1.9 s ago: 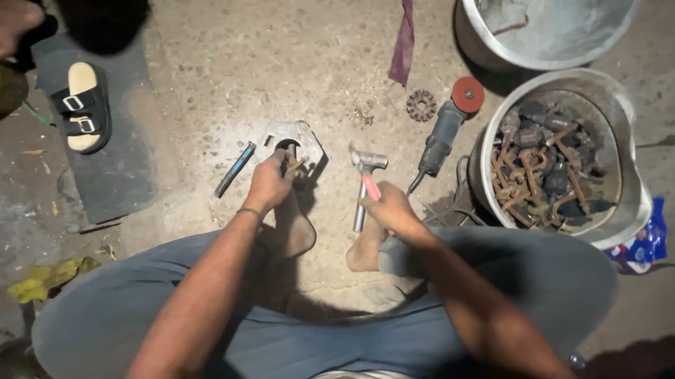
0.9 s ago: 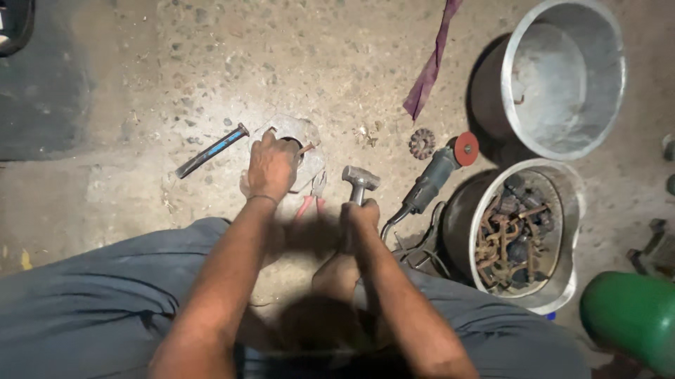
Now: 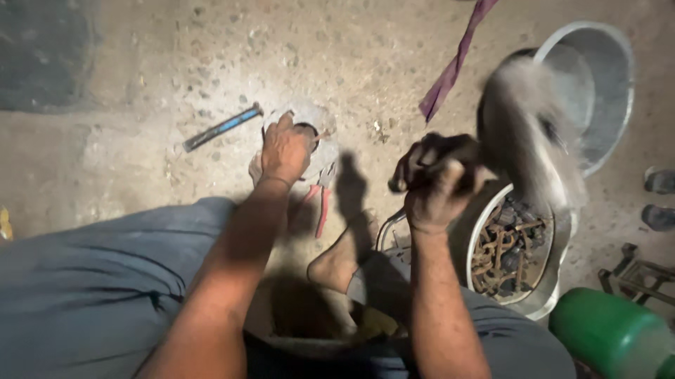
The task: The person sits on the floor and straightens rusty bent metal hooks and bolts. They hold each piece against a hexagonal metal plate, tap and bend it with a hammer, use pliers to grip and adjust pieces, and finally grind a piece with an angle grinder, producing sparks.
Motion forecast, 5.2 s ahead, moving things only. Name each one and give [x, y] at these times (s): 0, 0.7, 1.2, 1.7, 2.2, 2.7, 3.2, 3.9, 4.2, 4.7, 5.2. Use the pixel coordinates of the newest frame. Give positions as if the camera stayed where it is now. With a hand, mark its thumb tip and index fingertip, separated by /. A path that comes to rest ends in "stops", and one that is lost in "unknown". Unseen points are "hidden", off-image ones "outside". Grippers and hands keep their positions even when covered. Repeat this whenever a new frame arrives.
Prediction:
steel hammer: [512, 142] [493, 183] [500, 112] [393, 122] [363, 156] [367, 145] [366, 192] [370, 196] stops
short rusty bent metal piece: [321, 136] [319, 137] [318, 136] [317, 132] [318, 136] [316, 138] [314, 130] [350, 159] [349, 178] [352, 174] [341, 152]
left hand: [306, 140]/[307, 141] [303, 146]/[304, 145] [304, 144]/[303, 143] [306, 142]/[305, 141] [312, 143]/[310, 143] [308, 147]/[302, 146] [308, 144]/[305, 140] [344, 164]/[338, 163] [349, 186]/[336, 186] [349, 187]/[341, 180] [339, 149]/[333, 151]
right hand: [437, 159]/[414, 163] [416, 164]/[396, 163] [436, 144]/[410, 164] [372, 146]/[365, 162] [345, 169]/[339, 183] [340, 157]/[339, 160] [334, 200]/[335, 212] [364, 171]/[370, 180] [365, 163]/[365, 158] [356, 165]/[359, 157] [344, 174]/[345, 177]

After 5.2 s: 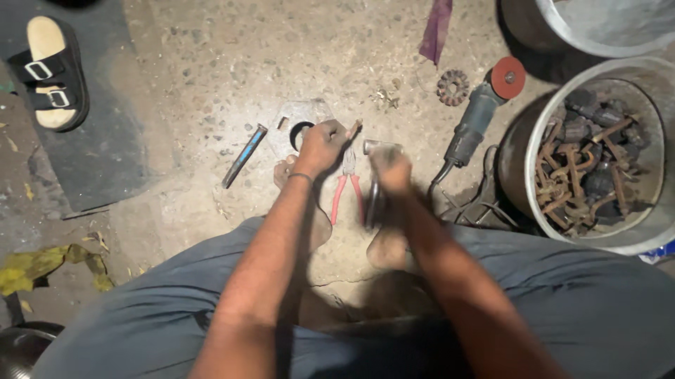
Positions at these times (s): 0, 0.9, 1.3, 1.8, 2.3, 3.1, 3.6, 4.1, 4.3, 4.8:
red-handled pliers: [348, 185] [371, 165] [357, 127] [361, 143] [356, 145] [341, 186] stops
steel hammer: [377, 163] [377, 163] [377, 163] [377, 163] [377, 163] [384, 158] [372, 99] [367, 118] [396, 82] [393, 92]
short rusty bent metal piece: [352, 132] [341, 130] [340, 129] [342, 129] [342, 125] [326, 128] [328, 125] [329, 125] [327, 128] [332, 132]
left hand: [349, 130]/[345, 134] [342, 132]/[334, 136] [340, 134]/[330, 139] [337, 137]/[330, 138] [340, 135]/[330, 137] [317, 142]/[316, 141] stops
right hand: [367, 151]/[371, 153] [378, 182]/[376, 184] [364, 145]/[365, 135] [362, 157]/[365, 141] [348, 161]/[359, 165] [380, 173]/[391, 175] [361, 124]/[365, 118] [357, 124]/[358, 126] [368, 106]/[370, 117] [377, 109]/[379, 120]

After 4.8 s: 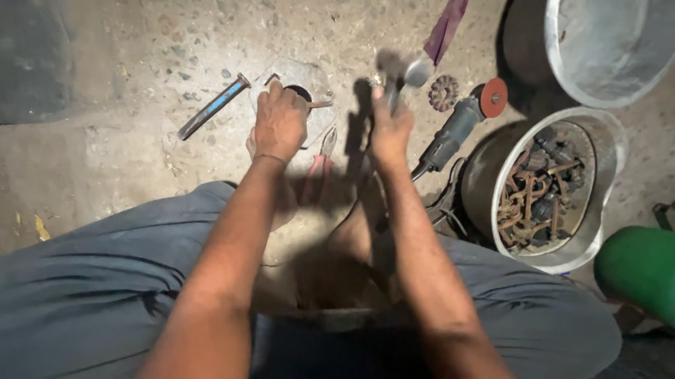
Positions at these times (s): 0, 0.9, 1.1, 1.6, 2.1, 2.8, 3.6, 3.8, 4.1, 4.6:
steel hammer: [400, 80] [364, 145] stops
short rusty bent metal piece: [319, 104] [298, 96] [297, 99] [303, 96] [301, 78] hidden hidden hidden hidden outside
left hand: [301, 110]/[301, 110] [295, 103]/[290, 93] [295, 104]/[291, 96] [292, 108]/[292, 96] [309, 93]/[303, 92] [240, 17]/[239, 15] unknown
right hand: [377, 93]/[374, 105] [331, 102]/[323, 78] [353, 78]/[358, 69] [354, 50]/[351, 41] [321, 93]/[321, 93] outside [273, 74]/[275, 64] [266, 72]/[271, 61] [257, 69]/[270, 57] [270, 70]/[278, 50]

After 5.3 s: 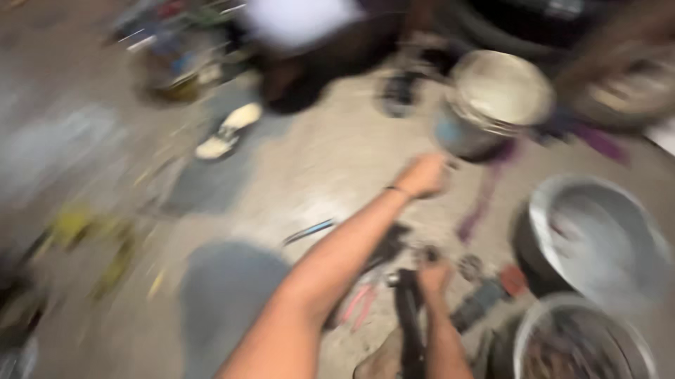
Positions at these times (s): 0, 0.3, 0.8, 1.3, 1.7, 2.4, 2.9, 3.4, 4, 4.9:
left hand: [450, 180]/[452, 165] [383, 188]/[387, 183] [379, 176]/[382, 181] [387, 174]/[389, 174] [373, 203]/[376, 200] [306, 241]/[311, 228] [349, 259]/[344, 253] [375, 255]/[370, 252] [386, 253]/[386, 251] [336, 251]/[342, 237]
right hand: [421, 248]/[428, 248] [409, 227]/[411, 228] [371, 192]/[374, 190] [427, 237]/[430, 234] [482, 296]/[490, 286] [513, 313]/[517, 295] [503, 308]/[512, 284] [526, 306]/[534, 290] [529, 303]/[537, 289] [496, 294]/[507, 287]

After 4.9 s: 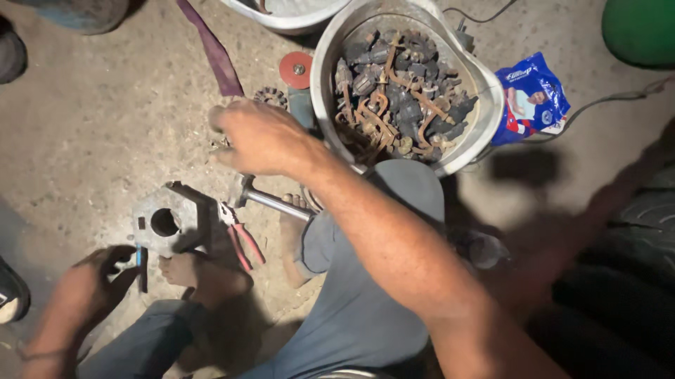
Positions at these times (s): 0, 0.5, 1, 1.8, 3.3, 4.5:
long rusty metal piece with fitting: [424, 101] [424, 101] [432, 101] [371, 79] [173, 204] [148, 225]
angle grinder with red disc: [301, 101] [301, 101] [301, 101] [301, 101] [308, 106] [260, 191]
left hand: [135, 269]/[129, 250] [146, 299]/[140, 283] [149, 293]/[141, 277] [152, 283]/[143, 261] [182, 223]/[176, 220] [308, 253]/[305, 207]
right hand: [219, 157]/[226, 131] [418, 19]/[423, 17] [451, 122]/[460, 106] [381, 126]/[387, 113] [307, 123]/[331, 108] [209, 274]/[180, 218]

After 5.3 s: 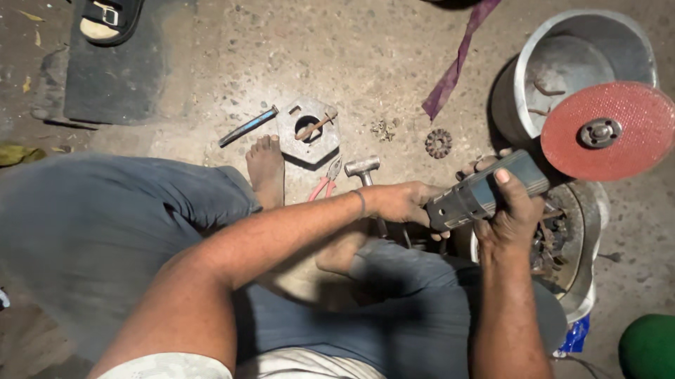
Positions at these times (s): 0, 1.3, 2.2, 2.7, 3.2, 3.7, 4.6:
long rusty metal piece with fitting: [315, 125] [321, 110] stops
angle grinder with red disc: [527, 174] [433, 170] [393, 182] [391, 177] [390, 177] [390, 178] [387, 182]
left hand: [439, 229]/[461, 215] [318, 95]/[319, 99] [334, 108]/[331, 96] stops
right hand: [500, 174]/[507, 154] [407, 183]/[424, 171] [371, 189]/[381, 181] [367, 184]/[376, 176] [364, 185]/[374, 177] [365, 186]/[376, 178] [360, 190]/[372, 183]

